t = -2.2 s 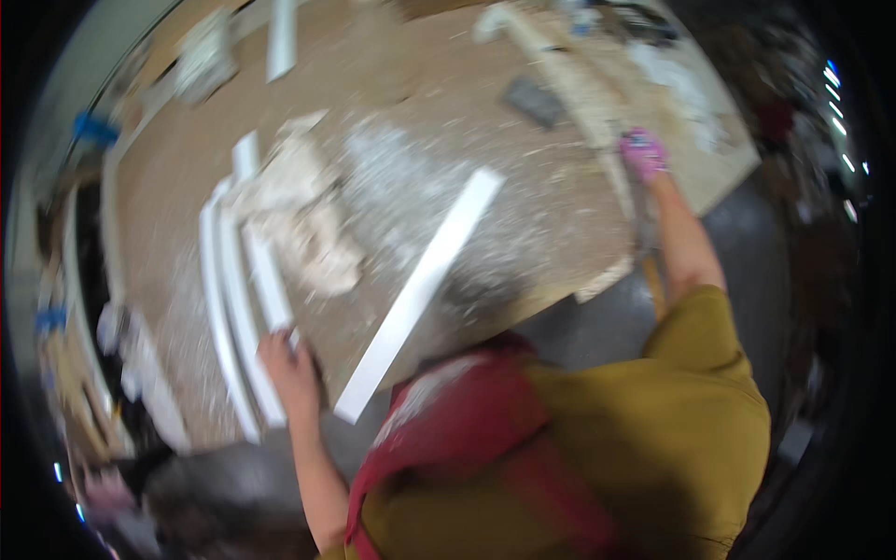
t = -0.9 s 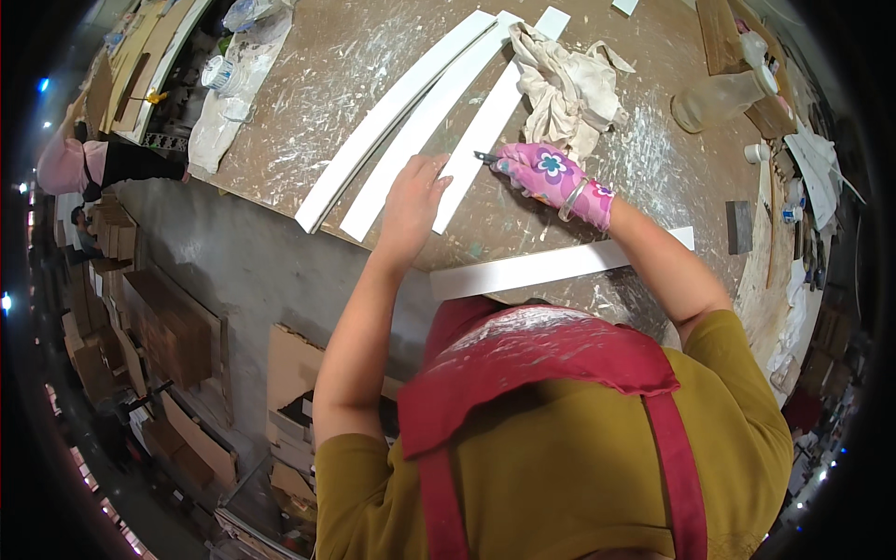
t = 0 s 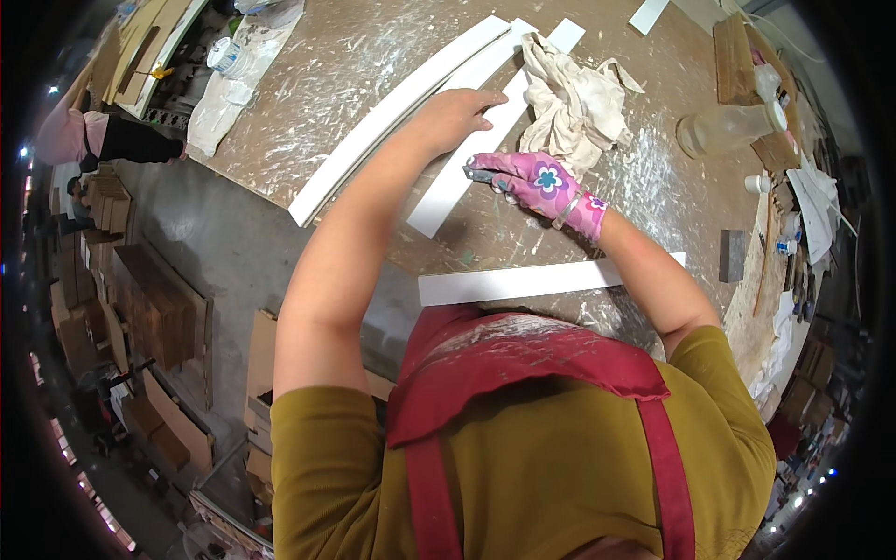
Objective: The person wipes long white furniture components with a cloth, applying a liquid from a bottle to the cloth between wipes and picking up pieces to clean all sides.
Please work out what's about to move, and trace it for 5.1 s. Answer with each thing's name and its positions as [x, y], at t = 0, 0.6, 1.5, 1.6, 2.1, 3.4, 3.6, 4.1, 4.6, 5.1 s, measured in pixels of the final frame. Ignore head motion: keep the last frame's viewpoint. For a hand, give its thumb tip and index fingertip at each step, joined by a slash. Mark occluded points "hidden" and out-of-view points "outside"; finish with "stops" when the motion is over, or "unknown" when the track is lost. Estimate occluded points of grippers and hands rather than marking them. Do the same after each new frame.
cream cloth rag: [574, 105] [574, 105] [574, 105] [574, 105] [574, 105] [542, 112] [613, 82] [510, 140] [556, 93] [499, 118]
small utility knife: [480, 175] [476, 177] [595, 183] [650, 200] hidden hidden hidden hidden hidden hidden
long white furniture strip: [477, 147] [485, 138] [497, 126] [496, 122] [491, 124] [496, 164] [535, 166] [519, 179] [531, 228] [565, 236]
long white furniture strip: [466, 80] [466, 80] [466, 80] [466, 80] [466, 80] [466, 80] [466, 80] [466, 80] [466, 80] [455, 117]
left hand: [489, 126]/[503, 97] [497, 140]/[509, 95] [489, 155]/[488, 106] [475, 179]/[472, 130] [425, 241]/[412, 203] [411, 247]/[421, 222] [417, 260]/[431, 226] [439, 260]/[425, 222] [409, 292]/[412, 250] [394, 239]/[373, 209]
right hand: [495, 180]/[477, 164] [506, 185]/[474, 165] [606, 185]/[588, 159] [655, 200]/[647, 178] [692, 228]/[718, 200] [544, 118]/[533, 88] [631, 67]/[633, 49] [542, 142]/[543, 138] [594, 100]/[586, 69] [514, 133]/[510, 113]

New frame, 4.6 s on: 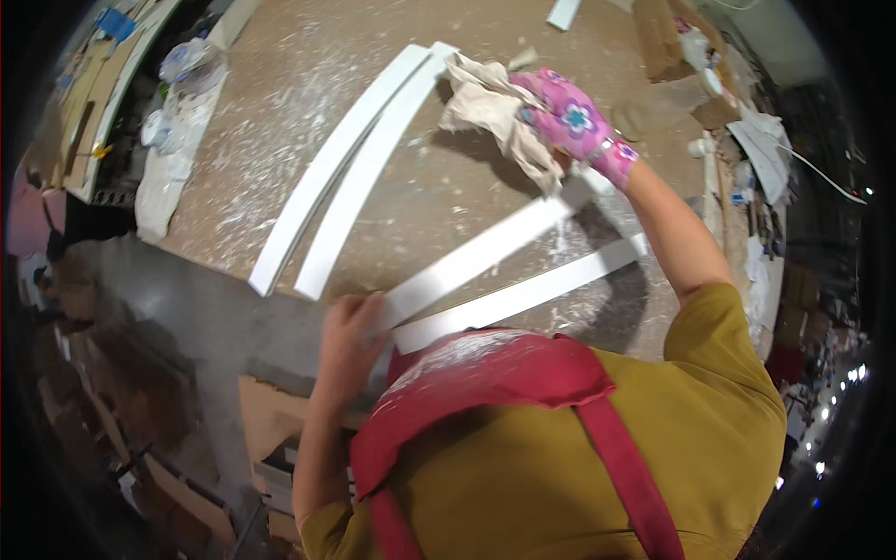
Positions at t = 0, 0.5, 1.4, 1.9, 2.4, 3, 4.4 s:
cream cloth rag: [493, 112] [441, 152] [546, 54] [513, 201] [660, 210] [672, 227] [654, 177]
clear bottle with white cap: [664, 104] [664, 104] [664, 104] [664, 104] [664, 104] [652, 170] [626, 97]
long white furniture strip: [490, 248] [516, 254] stops
long white furniture strip: [367, 165] [399, 167] [452, 159] [532, 149] [586, 177] stops
left hand: [385, 334]/[380, 294] [359, 285]/[334, 260] [363, 290]/[342, 254] [488, 144]/[491, 139] [627, 102]/[608, 43] [617, 155]/[676, 143] [620, 108]/[647, 80]
right hand: [531, 111]/[519, 81] [458, 162]/[451, 142] [567, 52]/[564, 49] [547, 192]/[534, 161] [691, 238]/[688, 227] [691, 244]/[701, 222] [671, 198]/[680, 170]

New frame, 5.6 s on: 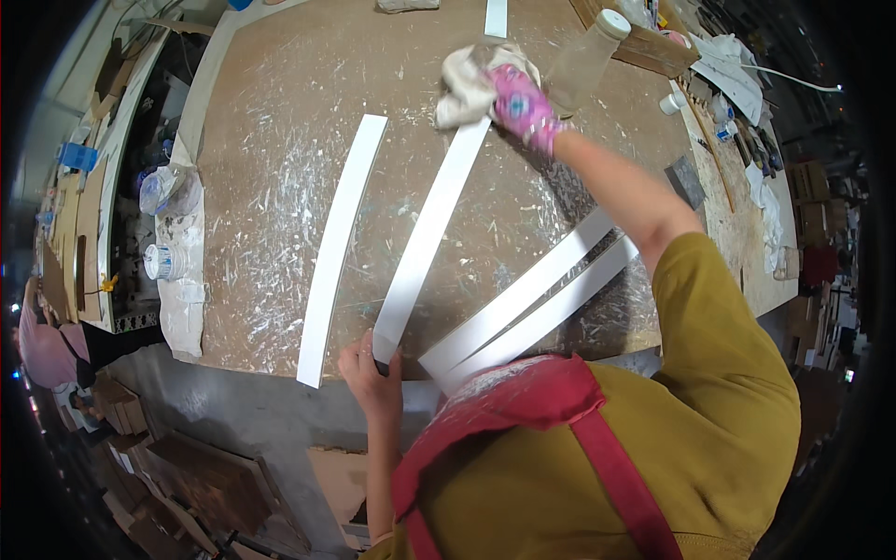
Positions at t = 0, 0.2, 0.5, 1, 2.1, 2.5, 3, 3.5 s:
cream cloth rag: [476, 81] [399, 164] [437, 85] [373, 268] [393, 110] [430, 89] [481, 63] [316, 286]
long white furniture strip: [434, 217] [419, 241] [424, 238] [422, 222] [399, 240] [405, 240] [437, 253] [437, 253]
long white furniture strip: [335, 245] [335, 245] [335, 245] [335, 245] [335, 245] [335, 245] [339, 237] [356, 215]
left hand: [391, 356]/[370, 333] [390, 358]/[366, 337] [395, 351]/[367, 329] [403, 346]/[344, 328] [333, 338]/[365, 330] [349, 343]/[370, 330] [334, 364]/[300, 347] [346, 358]/[316, 342]
right hand: [476, 105]/[467, 88] [433, 176]/[426, 164] [453, 134]/[435, 110] [407, 271]/[394, 256] [424, 151]/[394, 138] [453, 110]/[450, 88] [517, 53]/[501, 15] [321, 256]/[305, 241]

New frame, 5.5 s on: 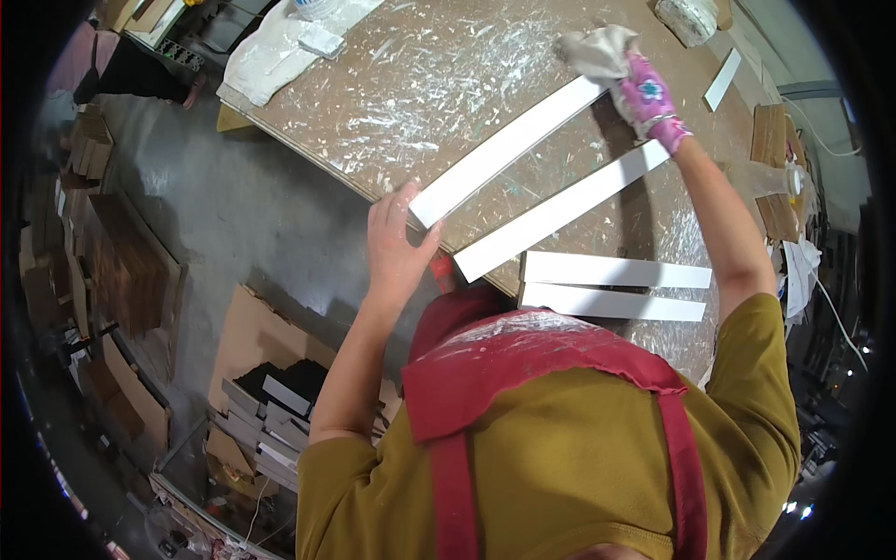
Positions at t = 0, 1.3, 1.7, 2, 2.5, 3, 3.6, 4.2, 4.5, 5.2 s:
cream cloth rag: [598, 52] [469, 108] [519, 69] [409, 166] [605, 21] [658, 72] stops
long white furniture strip: [507, 143] [517, 103] [492, 131] [523, 102] [528, 109] [541, 105] [576, 128] [271, 129] [234, 155] [266, 155]
small white pad: [321, 42] [321, 42] [321, 42] [321, 42] [321, 42] [321, 42] [321, 42] [321, 42] [326, 47] [428, 64]
left hand: [435, 225]/[411, 184] [432, 187]/[441, 179] [445, 204]/[428, 161] [421, 213]/[420, 188] [431, 199]/[426, 180] [426, 185]/[443, 160] [467, 146]/[473, 140] [264, 128]/[275, 111] [219, 161]/[228, 144] [265, 161]/[269, 145]
right hand: [613, 68]/[606, 52] [505, 124]/[502, 100] [568, 65]/[565, 47] [455, 178]/[422, 149] [623, 43]/[628, 21] [642, 126]/[640, 108] [584, 144]/[569, 142] [407, 37]/[417, 20] [328, 55]/[338, 40] [431, 86]/[435, 55]

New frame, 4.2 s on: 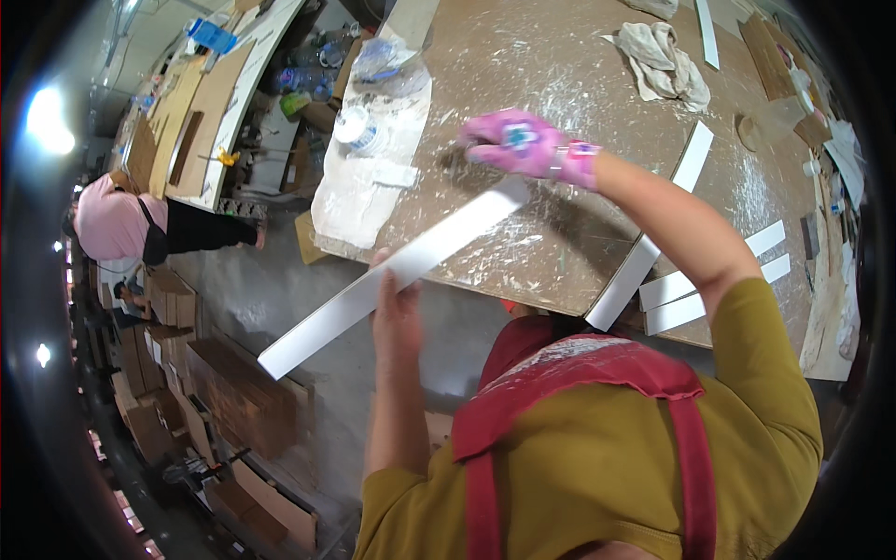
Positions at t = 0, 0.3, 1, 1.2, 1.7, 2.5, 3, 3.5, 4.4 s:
long white furniture strip: [396, 273] [373, 302] [410, 300] [407, 301] [411, 305] [409, 311] [410, 319] [406, 305] [402, 307]
small white pad: [393, 175] [396, 179] [498, 170] [454, 228] [502, 166] [472, 180] [464, 193] [481, 163] [459, 192]
left hand: [387, 272]/[385, 253] [353, 309]/[351, 291] [400, 299]/[393, 282] [401, 300]/[395, 283] [410, 303]/[397, 283] [419, 310]/[405, 285] [423, 313]/[409, 286] [411, 307]/[399, 283] [411, 302]/[398, 279]
right hand: [472, 156]/[468, 134] [401, 185]/[401, 168] [508, 187]/[496, 156] [474, 241]/[454, 199] [510, 177]/[500, 153] [481, 189]/[469, 161] [466, 203]/[463, 169] [481, 168]/[481, 154] [474, 179]/[469, 159]

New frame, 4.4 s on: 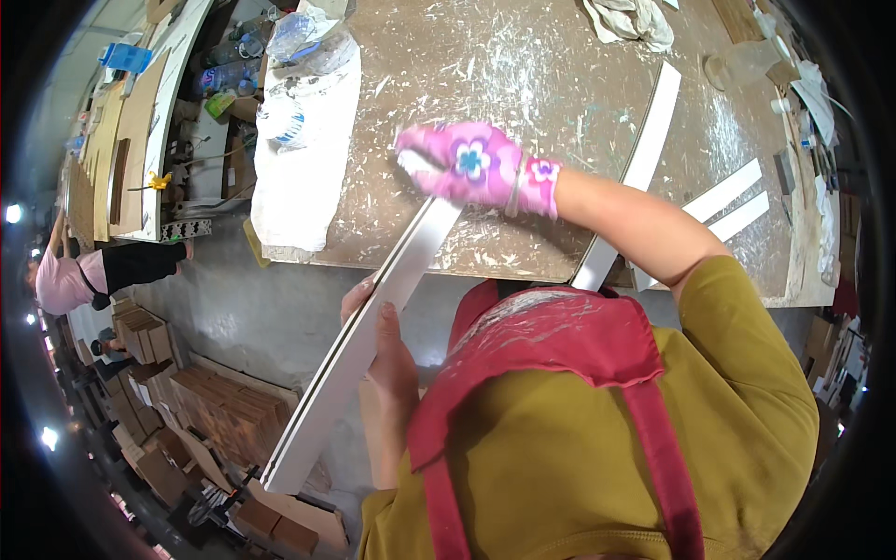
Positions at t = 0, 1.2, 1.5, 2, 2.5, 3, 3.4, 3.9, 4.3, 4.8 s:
cream cloth rag: [627, 21] [627, 21] [608, 1] [491, 152] [541, 50] [526, 90] [520, 87] [474, 124] [549, 29] [575, 36]
long white furniture strip: [374, 311] [368, 294] [383, 275] [412, 270] [428, 279] [425, 282] [423, 263] [416, 259] [427, 244] [532, 241]
small white pad: [416, 165] [345, 120] stops
left hand: [382, 303]/[363, 279] [351, 303]/[348, 281] [377, 286]/[364, 264] [432, 267]/[405, 241] [438, 281]/[427, 257] [440, 276]/[423, 253] [428, 270]/[407, 246] [411, 269]/[396, 247] [395, 275]/[383, 247] [448, 281]/[425, 236]
right hand: [432, 149]/[422, 126] [411, 59]/[422, 23] [614, 11]/outside [494, 181]/[462, 141] [539, 83]/[526, 76] [513, 72]/[503, 64] [525, 64]/[527, 56] [485, 133]/[486, 133] [581, 6]/outside [702, 142]/[660, 123]

